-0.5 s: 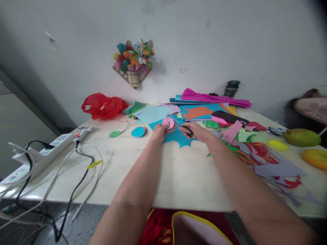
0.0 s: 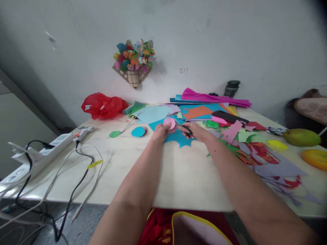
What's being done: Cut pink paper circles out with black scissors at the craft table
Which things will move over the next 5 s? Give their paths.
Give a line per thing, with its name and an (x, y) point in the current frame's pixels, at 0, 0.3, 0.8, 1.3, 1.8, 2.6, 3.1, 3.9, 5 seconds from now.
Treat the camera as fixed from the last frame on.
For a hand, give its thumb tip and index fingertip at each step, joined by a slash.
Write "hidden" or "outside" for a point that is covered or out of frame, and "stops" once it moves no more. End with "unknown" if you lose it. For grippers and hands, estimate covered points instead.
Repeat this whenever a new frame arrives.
right hand: (177, 129)/(182, 132) (177, 128)/(182, 131) (178, 129)/(182, 131) (178, 130)/(183, 131) (181, 129)/(185, 131) (181, 129)/(186, 132) (180, 129)/(186, 132) (182, 131)/(188, 133) (183, 133)/(191, 134)

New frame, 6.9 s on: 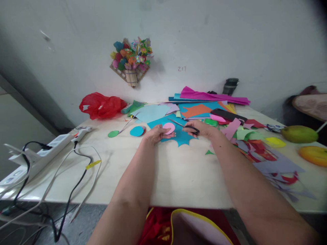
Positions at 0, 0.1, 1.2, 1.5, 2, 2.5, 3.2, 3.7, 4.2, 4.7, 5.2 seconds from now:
black-handled scissors: (186, 128) (187, 126) (180, 118) (182, 118) (182, 118) (183, 121) (182, 126) stops
left hand: (171, 130)/(171, 129) (172, 129)/(171, 129) (178, 129)/(175, 127) (177, 126)/(174, 125) (175, 124)/(172, 123) (173, 123)/(171, 122) stops
right hand: (182, 131)/(188, 132) (182, 129)/(187, 130) (177, 125)/(179, 119) (176, 122)/(181, 119) (176, 123)/(179, 120) (177, 122)/(181, 123) (177, 126)/(181, 130) stops

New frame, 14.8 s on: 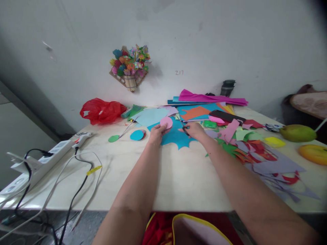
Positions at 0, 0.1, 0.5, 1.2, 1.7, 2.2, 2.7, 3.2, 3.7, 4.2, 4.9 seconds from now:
pink paper circle: (167, 123) (167, 123) (167, 124) (176, 127) (177, 126) (180, 125) (188, 120) (186, 124) (186, 125) (196, 121) (191, 129)
black-handled scissors: (183, 127) (183, 128) (181, 132) (182, 135) stops
left hand: (168, 123)/(167, 124) (168, 123)/(167, 125) (169, 123)/(167, 125) (180, 129)/(175, 130) (180, 129)/(176, 130) (181, 130)/(175, 132) (174, 127)/(170, 130) (148, 124)/(149, 126) (140, 131)/(131, 130) (154, 129)/(151, 126) (155, 128)/(151, 126)
right hand: (179, 130)/(184, 132) (181, 131)/(186, 132) (182, 135)/(184, 133) (175, 124)/(180, 127) (177, 121)/(180, 123) (183, 118)/(184, 123) (194, 116)/(192, 120) (190, 120)/(189, 123) (190, 120)/(189, 123) (200, 119)/(198, 118) (192, 126)/(191, 126)

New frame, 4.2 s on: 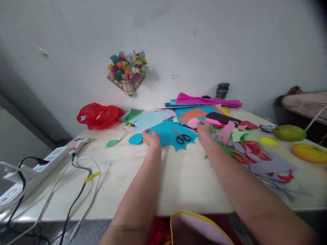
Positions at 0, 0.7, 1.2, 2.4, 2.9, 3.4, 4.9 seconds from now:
pink paper circle: (194, 123) (189, 132) hidden hidden hidden hidden hidden
black-handled scissors: (181, 137) (181, 137) (181, 137) (202, 139) (203, 140) (203, 142) hidden
blue paper sheet with scalloped cut edge: (169, 133) (169, 133) (169, 133) (169, 133) (175, 136) (173, 134) (168, 123)
left hand: (153, 132)/(149, 129) (154, 132)/(149, 129) (155, 131)/(151, 129) (154, 132)/(151, 129) (157, 134)/(154, 130) (158, 134)/(154, 130) (168, 130)/(167, 127)
right hand: (197, 122)/(196, 120) (190, 129)/(189, 128) (178, 130)/(183, 134) (200, 131)/(201, 129) (189, 136)/(194, 134) (185, 129)/(187, 129) (192, 118)/(192, 127)

